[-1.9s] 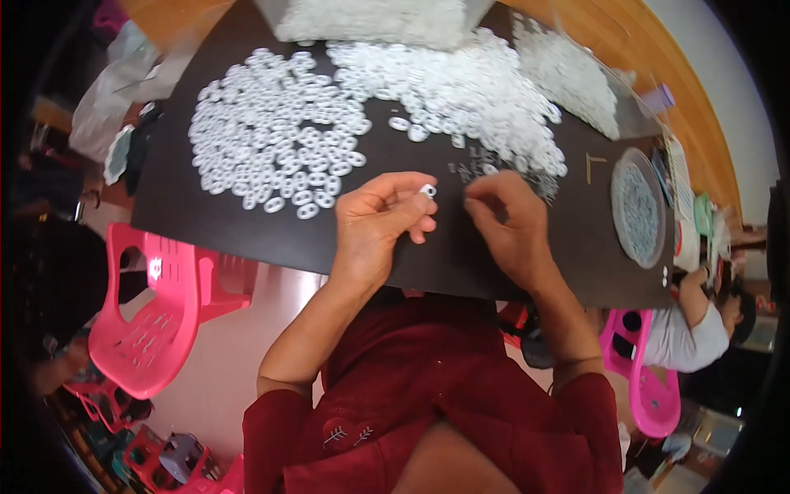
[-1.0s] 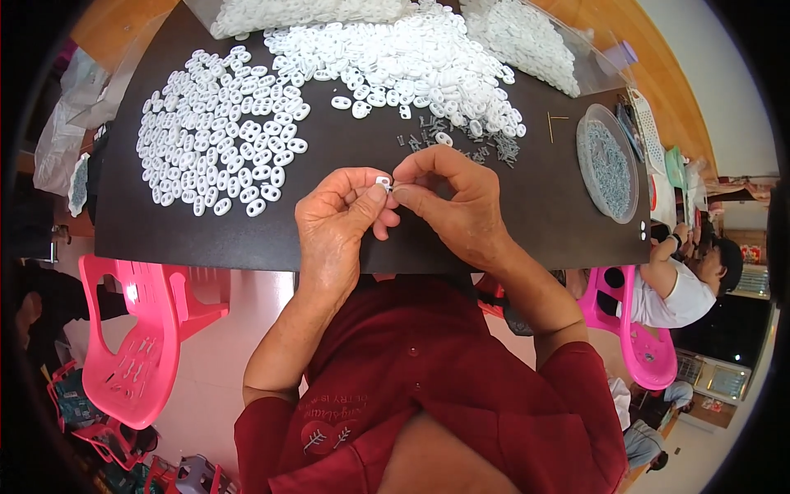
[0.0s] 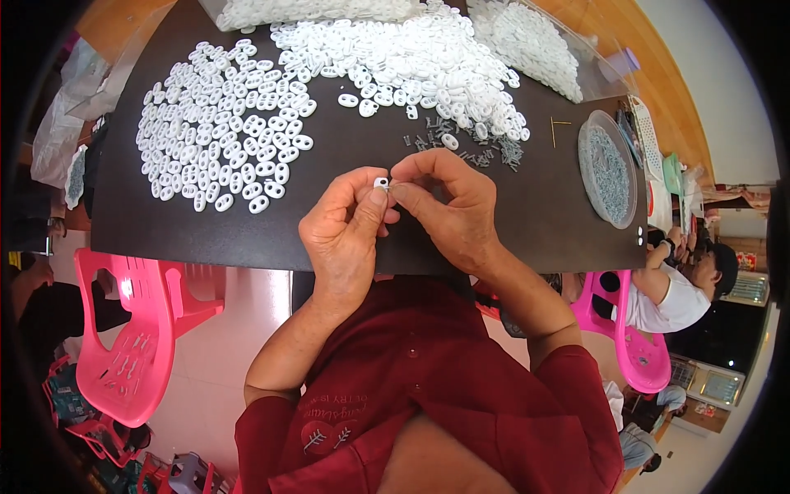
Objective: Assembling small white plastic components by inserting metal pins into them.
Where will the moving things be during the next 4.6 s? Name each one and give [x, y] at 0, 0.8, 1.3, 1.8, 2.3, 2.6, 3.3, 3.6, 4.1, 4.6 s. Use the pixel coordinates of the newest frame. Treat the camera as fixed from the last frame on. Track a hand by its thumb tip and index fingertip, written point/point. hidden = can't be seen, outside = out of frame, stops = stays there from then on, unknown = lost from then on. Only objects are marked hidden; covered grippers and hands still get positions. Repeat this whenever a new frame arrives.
small white plastic plunger insert: [380, 184] [381, 182] [377, 188] [372, 183] [372, 184] [372, 183] [368, 177] [370, 178] [367, 183] [363, 185]
small gray metal spring pin: [390, 186] [393, 185] [389, 185] [385, 185] [385, 185] [384, 184] [382, 182] [381, 181] [379, 184] [374, 185]
white oval two-hole plastic shell: [449, 141] [449, 141] [449, 141] [449, 141] [451, 142] [439, 148] [386, 177] [394, 175] [392, 180] [385, 180]
left hand: [380, 188]/[385, 176] [379, 185]/[384, 174] [378, 192]/[382, 179] [372, 188]/[374, 172] [372, 188]/[374, 172] [371, 187]/[371, 171] [365, 181]/[368, 163] [367, 184]/[369, 168] [368, 188]/[368, 171] [365, 189]/[365, 174]
right hand: [397, 190]/[398, 174] [409, 188]/[407, 171] [394, 187]/[391, 190] [468, 144]/[471, 136] [455, 142]/[462, 135] [443, 155]/[443, 139] [397, 182]/[384, 175] [409, 172]/[396, 171] [400, 175]/[387, 166] [398, 178]/[390, 168]

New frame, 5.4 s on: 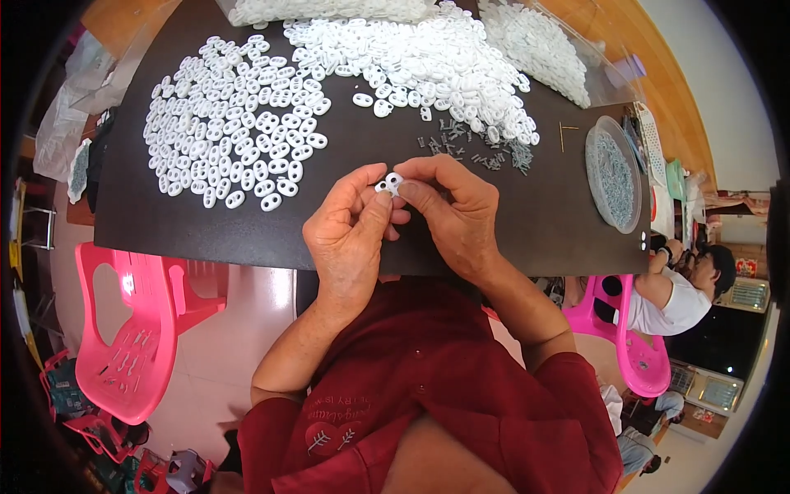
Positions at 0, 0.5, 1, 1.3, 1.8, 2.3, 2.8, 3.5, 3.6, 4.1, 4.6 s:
small white plastic plunger insert: [381, 188] [384, 184] [394, 190] [391, 192] [394, 198] [395, 206] [390, 200] [390, 199] [390, 199] [387, 209] [383, 209]
white oval two-hole plastic shell: [394, 183] [395, 177] [396, 181] [392, 181] [395, 186] [392, 191] [387, 188] [392, 190] [393, 191] [387, 198] [384, 196]
right hand: [411, 183]/[402, 169] [404, 198]/[399, 166] [406, 196]/[405, 169] [400, 199]/[398, 170] [406, 197]/[400, 173] [406, 194]/[397, 182] [398, 206]/[392, 182] [396, 204]/[401, 176] [397, 205]/[402, 175] [395, 214]/[398, 183] [388, 219]/[389, 185]

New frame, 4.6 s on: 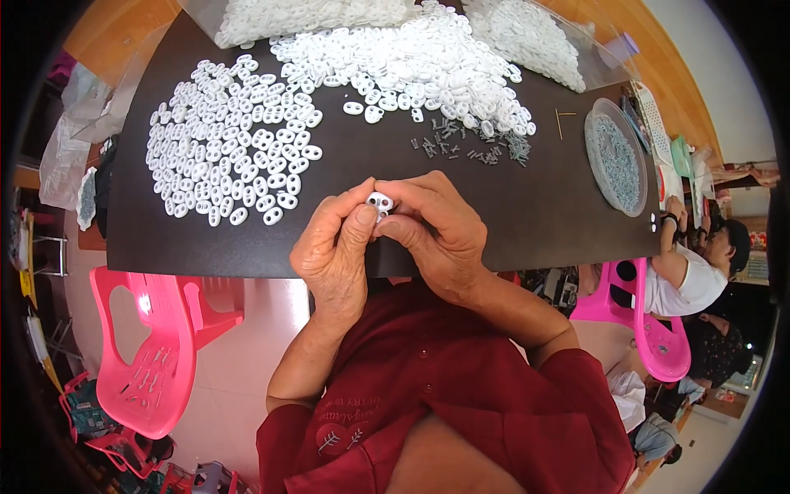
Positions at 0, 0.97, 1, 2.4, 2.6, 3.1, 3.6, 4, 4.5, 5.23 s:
small white plastic plunger insert: [380, 214] [375, 217] [375, 217] [376, 216] [379, 221] [384, 220] [366, 222] [367, 220] [371, 228] [361, 229]
white oval two-hole plastic shell: [380, 201] [371, 206] [371, 206] [375, 209] [378, 215] [384, 213] [363, 210] [365, 209] [370, 219] [357, 216]
left hand: [370, 207]/[367, 184] [361, 212]/[359, 194] [360, 213]/[358, 194] [361, 216]/[365, 190] [363, 221]/[365, 193] [370, 222]/[374, 199] [341, 218]/[350, 193] [346, 223]/[352, 195] [352, 230]/[354, 202] [337, 225]/[347, 203]
right hand: [386, 223]/[383, 190] [378, 226]/[380, 193] [377, 226]/[380, 193] [376, 217]/[382, 191] [380, 221]/[388, 199] [387, 220]/[392, 202] [367, 226]/[376, 195] [369, 222]/[376, 192] [375, 225]/[378, 203] [358, 230]/[366, 198]

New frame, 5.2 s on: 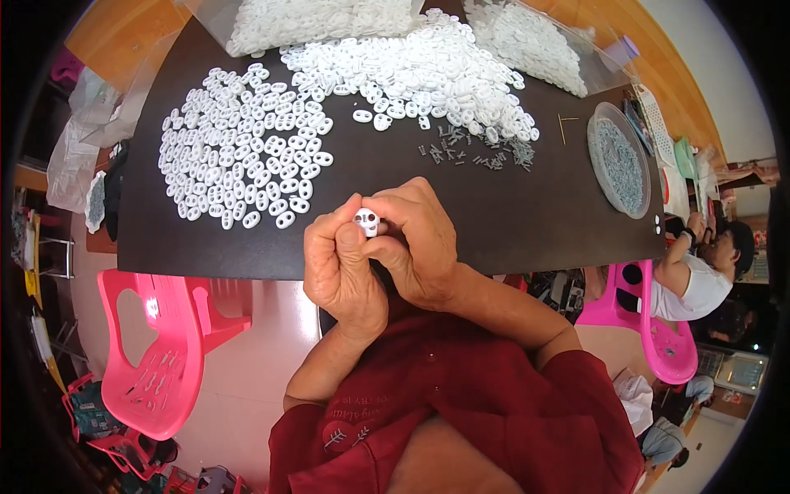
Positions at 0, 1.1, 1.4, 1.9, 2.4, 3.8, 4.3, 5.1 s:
white oval two-hole plastic shell: [367, 219] [364, 225] [363, 228] [365, 235] [368, 233] hidden hidden hidden
small white plastic plunger insert: [423, 122] [423, 122] [423, 122] [423, 122] [423, 122] [423, 122] [420, 127] [393, 144]
left hand: [347, 227]/[357, 206] [350, 236]/[351, 214] [350, 236]/[351, 213] [351, 241]/[357, 223] [351, 235]/[361, 225] [369, 173]/[371, 159] [381, 178]/[383, 164] [382, 169]/[374, 149]
right hand: [368, 232]/[375, 201] [367, 243]/[365, 215] [367, 245]/[367, 218] [363, 252]/[371, 223] [365, 246]/[373, 223] [523, 62]/[519, 52] [422, 135]/[429, 132] [403, 143]/[398, 128]

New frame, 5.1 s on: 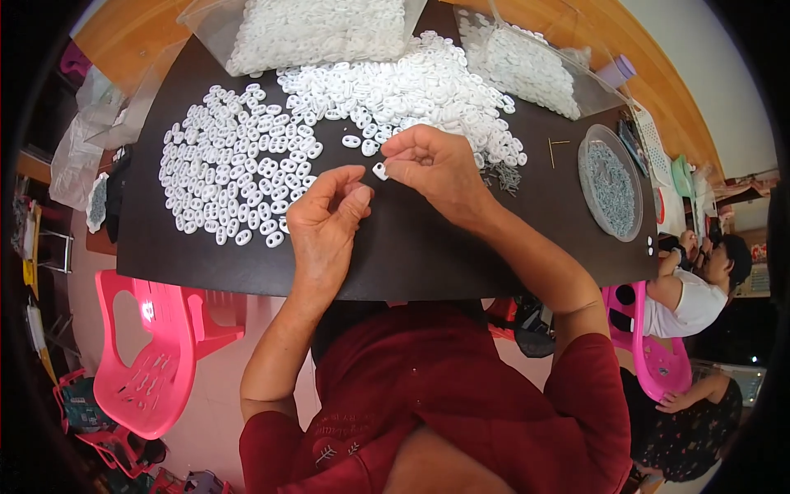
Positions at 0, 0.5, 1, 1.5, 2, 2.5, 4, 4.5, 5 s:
small white plastic plunger insert: [380, 170] [374, 188] [367, 208] [370, 215] [364, 217] [360, 213] [351, 221] [354, 221] [343, 214]
left hand: [369, 195]/[363, 175] [376, 214]/[377, 205] [363, 211]/[363, 195] [365, 217]/[368, 208] [365, 218]/[368, 209] [362, 214]/[365, 200] [356, 219]/[360, 212] [359, 222]/[361, 215] [347, 213]/[353, 204]
right hand: [391, 169]/[387, 154] [395, 208]/[388, 197] [438, 185]/[431, 181] [412, 181]/[410, 173] [416, 175]/[415, 169] [402, 176]/[404, 173] [370, 218]/[368, 204] [371, 217]/[366, 201] [379, 145]/[377, 138]

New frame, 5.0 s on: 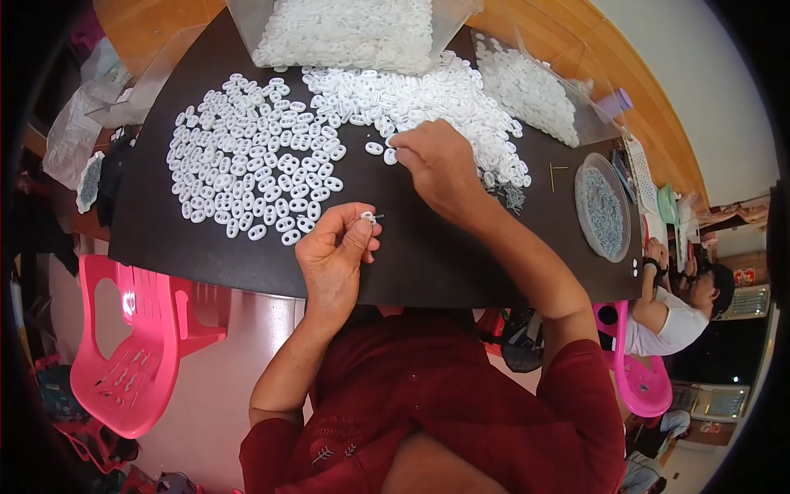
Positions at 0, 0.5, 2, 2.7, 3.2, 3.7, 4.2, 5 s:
small white plastic plunger insert: [368, 217] hidden [369, 226] [368, 225] [369, 224] [374, 221] [378, 224] [388, 232]
white oval two-hole plastic shell: [374, 148] [380, 154] [387, 211] [379, 217] [374, 218] [378, 214] [380, 215] [386, 222]
right hand: [399, 155]/[398, 148] [387, 155]/[386, 151] [393, 209]/[385, 204] [389, 213]/[384, 207] [387, 219]/[378, 210] [392, 224]/[384, 207] [389, 232]/[386, 203] [390, 241]/[390, 211]

